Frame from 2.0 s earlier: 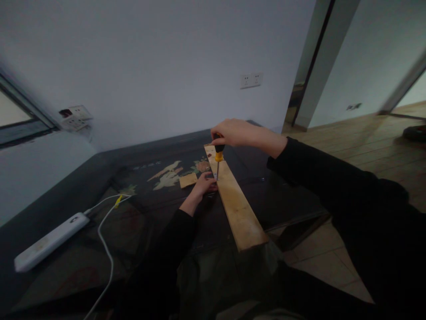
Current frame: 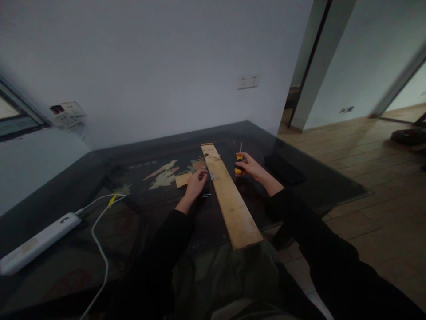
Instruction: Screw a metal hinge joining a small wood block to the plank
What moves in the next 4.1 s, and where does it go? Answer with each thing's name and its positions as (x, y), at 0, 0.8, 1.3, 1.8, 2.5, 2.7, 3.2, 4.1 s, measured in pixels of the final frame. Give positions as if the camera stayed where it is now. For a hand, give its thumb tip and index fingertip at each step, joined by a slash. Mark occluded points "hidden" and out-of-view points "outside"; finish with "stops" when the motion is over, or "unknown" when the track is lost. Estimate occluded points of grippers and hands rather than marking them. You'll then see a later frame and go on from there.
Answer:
left hand: (206, 175)/(209, 174) (209, 174)/(210, 177) (209, 174)/(209, 175) (207, 175)/(207, 173) (205, 174)/(205, 172) (204, 175)/(205, 171) (203, 174)/(205, 171) (180, 179)/(178, 175)
right hand: (236, 163)/(235, 156) (239, 172)/(238, 165) (238, 174)/(238, 166) (237, 168)/(241, 165) (229, 159)/(229, 154) (209, 173)/(209, 167) (207, 182)/(207, 176) (208, 182)/(207, 177)

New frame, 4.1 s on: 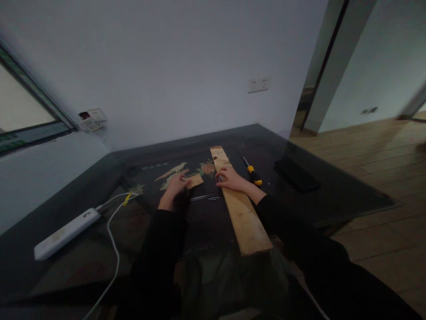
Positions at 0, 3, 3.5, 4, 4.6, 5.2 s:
small wood block: (194, 180) (210, 182) stops
left hand: (190, 181)/(188, 177) (211, 179)/(212, 177) stops
right hand: (217, 185)/(216, 180) (217, 185)/(217, 179) (217, 183)/(217, 175) (213, 194)/(211, 197) (212, 192)/(211, 193) (220, 169)/(217, 166)

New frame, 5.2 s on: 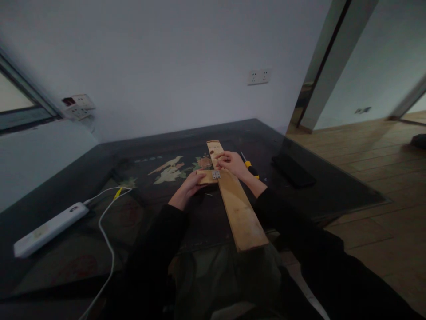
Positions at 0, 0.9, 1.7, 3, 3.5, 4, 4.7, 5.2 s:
yellow and black screwdriver: (248, 164) (248, 164) (248, 164) (248, 164) (248, 164) (247, 164) (246, 145) (253, 149)
small metal screw: (216, 158) (213, 170) stops
right hand: (218, 164)/(215, 160) (214, 170)/(212, 169) (214, 170)/(212, 169) (215, 170)/(211, 168) (227, 161)/(222, 158) (246, 172)/(249, 159) (252, 147)/(257, 143) (267, 138)/(267, 142)

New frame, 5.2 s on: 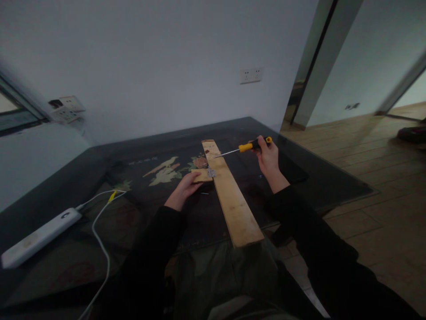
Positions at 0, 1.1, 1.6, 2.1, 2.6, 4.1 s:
yellow and black screwdriver: (245, 148) (235, 153) (235, 154) (234, 154) (233, 153) (211, 143)
right hand: (259, 136)/(259, 139) (246, 143)/(248, 143) (245, 143)/(248, 143) (244, 144)/(248, 142) (242, 144)/(246, 141) (200, 131)/(207, 128)

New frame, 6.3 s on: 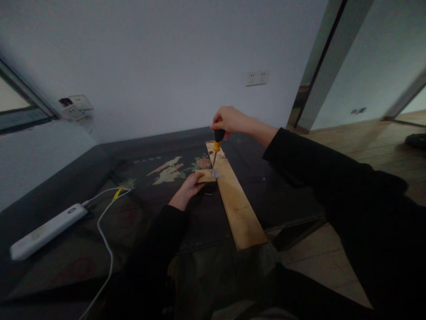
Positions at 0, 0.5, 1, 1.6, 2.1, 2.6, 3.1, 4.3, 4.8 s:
yellow and black screwdriver: (217, 146) (216, 146) (214, 149) (219, 140) (223, 139) (226, 147) (226, 150) (210, 148) (211, 148)
right hand: (206, 132)/(211, 130) (210, 135)/(214, 134) (207, 127)/(210, 125) (211, 118)/(218, 123) (225, 127)/(226, 125) (229, 136)/(229, 135) (228, 138)/(228, 138) (203, 142)/(202, 136) (201, 132)/(207, 126)

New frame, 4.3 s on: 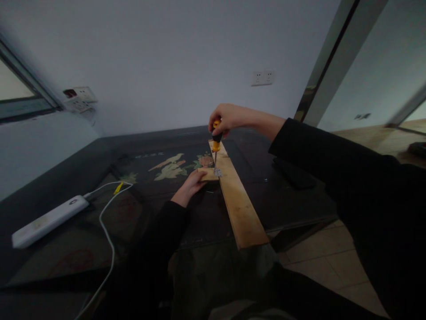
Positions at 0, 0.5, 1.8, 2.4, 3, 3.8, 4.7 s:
left hand: (209, 173)/(209, 167) (210, 171)/(209, 166) (215, 181)/(212, 165) (216, 185)/(215, 169) (214, 183)/(215, 172) stops
right hand: (210, 138)/(209, 132) (208, 128)/(214, 123) (207, 137)/(209, 133) (207, 138)/(209, 133) (208, 140)/(206, 133) (204, 133)/(205, 129) (202, 134)/(201, 133)

